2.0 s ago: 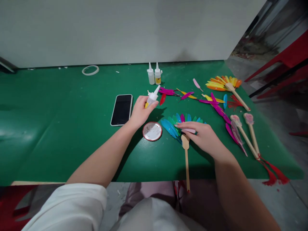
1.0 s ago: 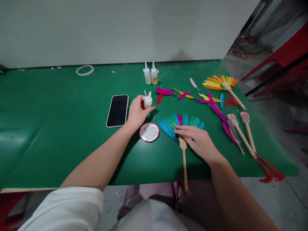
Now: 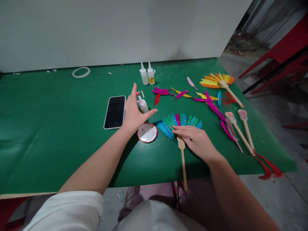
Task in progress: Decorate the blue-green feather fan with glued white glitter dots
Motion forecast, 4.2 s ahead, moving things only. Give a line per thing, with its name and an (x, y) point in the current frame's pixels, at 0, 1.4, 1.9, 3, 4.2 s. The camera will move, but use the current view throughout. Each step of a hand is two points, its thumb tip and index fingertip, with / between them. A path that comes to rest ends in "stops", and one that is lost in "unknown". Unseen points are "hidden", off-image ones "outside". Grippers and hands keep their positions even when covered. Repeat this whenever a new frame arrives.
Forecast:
pink tweezers: (182, 135) (183, 135) (183, 135) (193, 132) (224, 110)
left hand: (156, 111)/(137, 84) (168, 131)/(169, 129) (167, 130)/(169, 129) (168, 131)/(169, 130) (154, 115)/(151, 118)
right hand: (181, 133)/(171, 132) (180, 133)/(171, 133) (180, 133)/(170, 132) (188, 132)/(181, 131) (230, 109)/(222, 108)

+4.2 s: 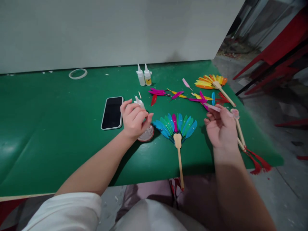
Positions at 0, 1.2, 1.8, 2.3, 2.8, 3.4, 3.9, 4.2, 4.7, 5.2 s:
blue-green feather fan: (178, 138) (178, 138) (178, 138) (178, 138) (177, 137) (222, 95) (202, 80) (193, 82) (191, 82) (190, 82)
pink tweezers: (216, 109) (196, 126) (185, 139) (179, 141) (150, 125) (145, 125) (183, 134) (183, 130) (182, 127) (182, 127)
left hand: (151, 115)/(147, 118) (128, 114)/(126, 104) (177, 137)/(172, 129) (180, 143)/(176, 140) (150, 130)/(147, 130) (146, 131)/(144, 131) (179, 137)/(178, 139) (179, 133)/(178, 135) (179, 131)/(177, 132) (180, 130)/(178, 131)
right hand: (221, 108)/(214, 107) (200, 131)/(197, 123) (187, 145)/(184, 136) (187, 144)/(182, 136) (174, 153)/(181, 154) (225, 114)/(223, 116) (202, 89)/(206, 89) (194, 93)/(198, 89) unknown

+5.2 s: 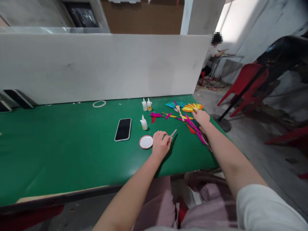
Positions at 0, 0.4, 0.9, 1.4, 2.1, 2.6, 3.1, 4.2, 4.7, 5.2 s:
wooden fan handle with red tassel: (214, 136) (214, 136) (214, 136) (218, 129) (231, 151) (230, 155) (221, 135) (223, 150) (222, 154) (223, 156)
wooden fan handle with red tassel: (209, 139) (209, 139) (209, 139) (209, 139) (209, 139) (209, 139) (209, 139) (214, 140) (219, 140) (220, 141)
right hand: (193, 112)/(196, 115) (209, 132)/(214, 133) (212, 126)/(216, 127) (214, 125)/(215, 124) (220, 139)/(229, 136) (217, 146)/(227, 141) (214, 131)/(216, 128) (209, 142)/(209, 134) (212, 144)/(213, 131) (211, 144)/(214, 137)

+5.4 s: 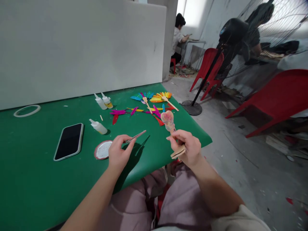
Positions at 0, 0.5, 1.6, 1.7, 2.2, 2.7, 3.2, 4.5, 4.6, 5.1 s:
pink tweezers: (135, 137) (135, 136) (102, 143) (83, 151) (81, 136) (99, 132) (101, 135) (124, 136) (124, 136) (130, 136)
wooden fan handle with red tassel: (179, 152) (180, 151) (150, 142) (141, 142) (176, 121) (177, 126) stops
wooden fan handle with red tassel: (174, 136) (172, 135) (146, 145) (138, 145) (124, 147) (126, 146) (133, 139) stops
left hand: (133, 140)/(131, 141) (133, 140)/(131, 141) (99, 152)/(96, 154) (82, 160)/(79, 163) (78, 144)/(77, 145) (96, 136)/(95, 138) (100, 138)/(97, 138) (82, 136)/(54, 126) (83, 134)/(57, 126) (72, 147)/(56, 137)
right hand: (170, 139)/(171, 134) (170, 139)/(170, 134) (147, 143)/(147, 140) (138, 144)/(139, 141) (170, 120)/(172, 119) (133, 148)/(142, 148) (132, 134)/(138, 135) (125, 137)/(124, 137) (125, 138)/(124, 137) (128, 136)/(127, 137)

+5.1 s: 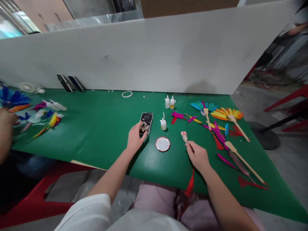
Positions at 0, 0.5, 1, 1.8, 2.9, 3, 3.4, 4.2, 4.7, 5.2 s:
pink tweezers: (188, 144) (186, 144) (187, 144) (173, 129) (174, 133) (173, 132) (170, 135) (170, 137) stops
left hand: (146, 130)/(141, 120) (145, 138)/(142, 125) (138, 132)/(138, 128) (160, 128)/(162, 128) (161, 130)/(163, 130) (161, 129)/(163, 131) (167, 139)/(168, 131) (167, 140)/(168, 133) (167, 140)/(168, 134) (168, 138)/(167, 137)
right hand: (187, 145)/(184, 144) (186, 145)/(183, 145) (186, 144)/(183, 144) (174, 130)/(171, 130) (173, 133)/(170, 133) (173, 134)/(170, 133) (170, 135)/(169, 134) (170, 137)/(168, 137) stops

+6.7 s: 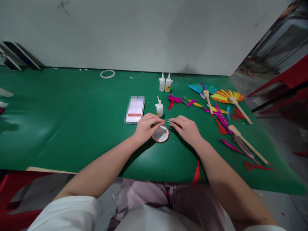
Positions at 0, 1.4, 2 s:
pink tweezers: (171, 122) (179, 116) (177, 117)
left hand: (164, 123)/(164, 121) (153, 112)/(155, 113) (155, 116)/(157, 115)
right hand: (170, 124)/(168, 121) (178, 118)/(175, 115) (176, 119)/(172, 116)

